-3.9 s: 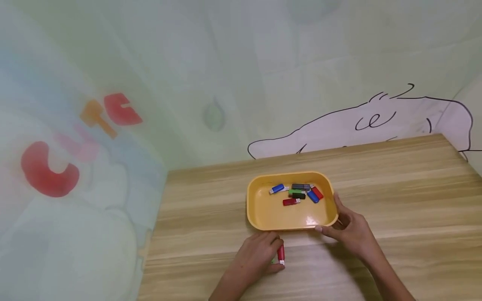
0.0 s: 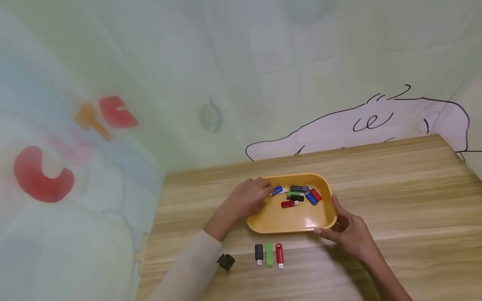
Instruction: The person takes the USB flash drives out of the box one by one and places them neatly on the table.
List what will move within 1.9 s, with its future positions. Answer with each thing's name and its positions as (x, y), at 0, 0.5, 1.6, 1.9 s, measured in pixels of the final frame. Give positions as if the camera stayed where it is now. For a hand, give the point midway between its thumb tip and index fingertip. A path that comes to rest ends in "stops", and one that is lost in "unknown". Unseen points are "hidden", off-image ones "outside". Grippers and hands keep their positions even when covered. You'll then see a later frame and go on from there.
left hand: (260, 196) (263, 191) (269, 192) (271, 193)

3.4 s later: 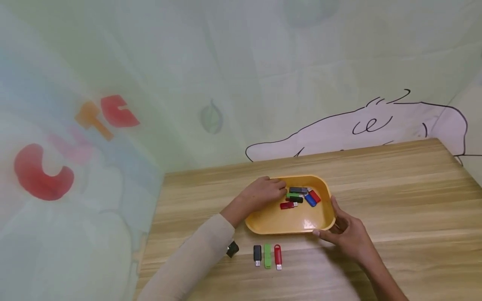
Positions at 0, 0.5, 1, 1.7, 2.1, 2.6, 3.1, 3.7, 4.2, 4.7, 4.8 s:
blue USB flash drive: hidden hidden hidden (285, 207) (284, 210) (283, 212) (283, 215) (282, 219) (281, 225) (283, 232) (283, 234)
left hand: (270, 195) (273, 196) (276, 200) (276, 205) (278, 210) (278, 214) (277, 216) (278, 218) (275, 225) (278, 234) (278, 234)

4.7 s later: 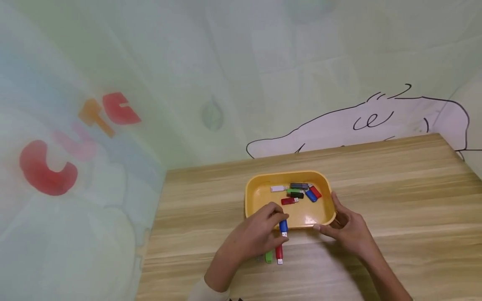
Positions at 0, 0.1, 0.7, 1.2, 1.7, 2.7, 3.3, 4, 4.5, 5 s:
blue USB flash drive: (283, 227) (284, 229) (287, 237) (287, 244) (290, 251) stops
left hand: (278, 229) (278, 229) (281, 239) (282, 245) (285, 251) stops

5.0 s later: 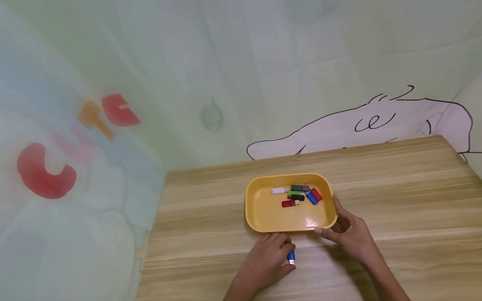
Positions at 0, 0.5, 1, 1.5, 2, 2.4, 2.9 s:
left hand: (285, 257) (285, 257) (288, 252) (289, 247) (284, 232) (282, 221) (280, 212)

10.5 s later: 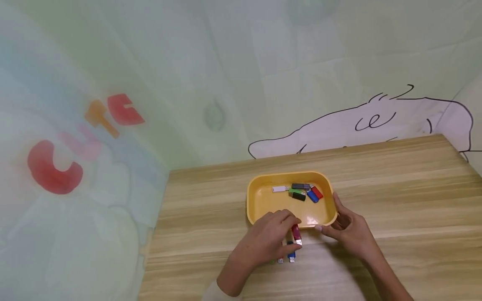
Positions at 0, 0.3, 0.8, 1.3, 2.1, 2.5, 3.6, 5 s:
dark red USB flash drive: (297, 235) (300, 241) (302, 248) stops
left hand: (290, 234) (293, 241) (296, 247) (295, 252) (294, 255) (294, 255) (298, 252) (282, 207)

